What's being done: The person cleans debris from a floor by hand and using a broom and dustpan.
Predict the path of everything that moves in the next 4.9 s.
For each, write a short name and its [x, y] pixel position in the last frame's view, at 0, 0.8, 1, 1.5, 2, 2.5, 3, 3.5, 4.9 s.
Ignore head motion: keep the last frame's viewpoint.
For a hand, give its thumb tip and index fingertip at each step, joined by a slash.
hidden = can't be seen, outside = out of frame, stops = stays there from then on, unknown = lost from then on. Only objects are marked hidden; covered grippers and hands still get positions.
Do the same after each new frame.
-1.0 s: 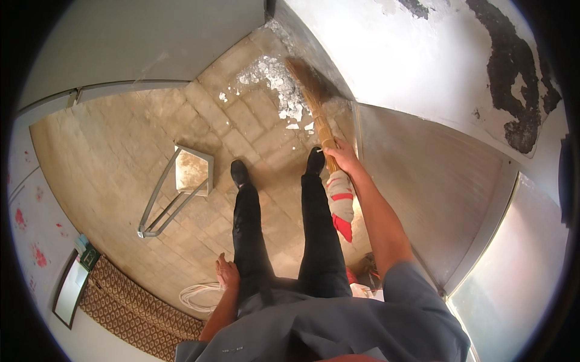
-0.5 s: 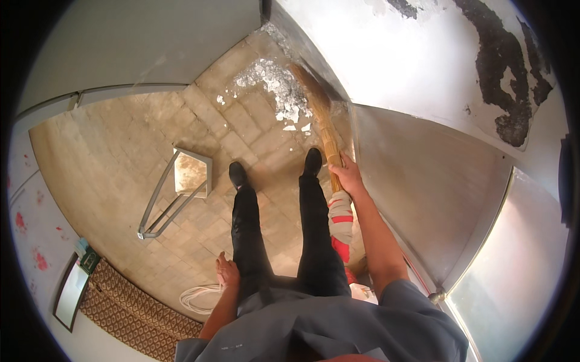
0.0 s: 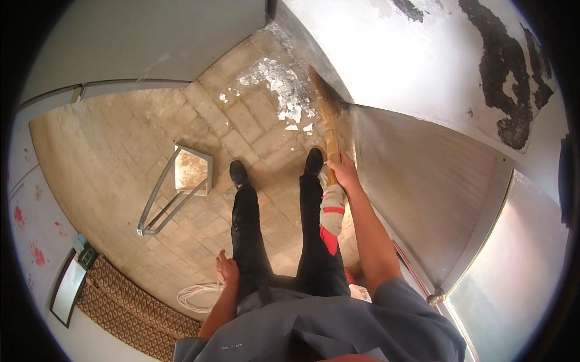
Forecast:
straw broom with cloth-wrapped handle: [332, 145] [300, 156] [312, 153] [321, 146] [330, 152] [329, 156] [325, 157] [317, 154] [309, 174]
right hand: [327, 163]/[334, 154] [303, 176]/[308, 161] [316, 174]/[320, 160] [319, 162]/[326, 150] [324, 170]/[337, 156] [321, 171]/[334, 160] [315, 170]/[326, 161] [309, 167]/[321, 155] [303, 184]/[305, 178]

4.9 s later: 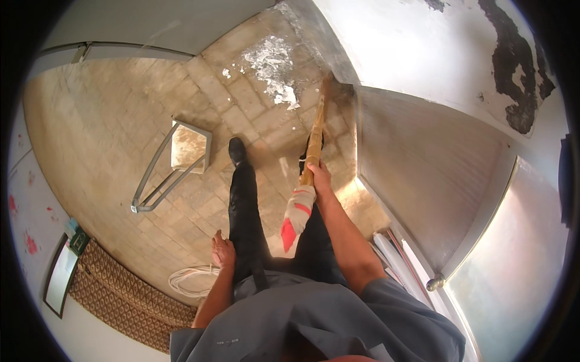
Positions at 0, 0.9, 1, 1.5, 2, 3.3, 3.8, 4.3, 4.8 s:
straw broom with cloth-wrapped handle: [314, 152] [297, 144] [286, 143] [304, 139] [315, 123] [305, 68] [313, 85] [276, 119] [279, 119]
long-handled metal dustpan: [182, 155] [182, 155] [182, 155] [182, 155] [182, 155] [186, 131] [190, 127] stops
left hand: [225, 240]/[219, 230] [225, 238]/[218, 228] [222, 239]/[215, 231] [149, 219]/[145, 221] [143, 207]/[135, 218] [151, 172]/[140, 160] [156, 169]/[148, 154] [156, 177]/[148, 161] [162, 170]/[157, 154]
right hand: [308, 161]/[309, 155] [292, 149]/[292, 147] [286, 147]/[285, 146] [304, 153]/[305, 146] [316, 139]/[317, 130] [305, 76]/[313, 65] [316, 97]/[320, 78] [285, 127]/[283, 117] [290, 127]/[286, 120]

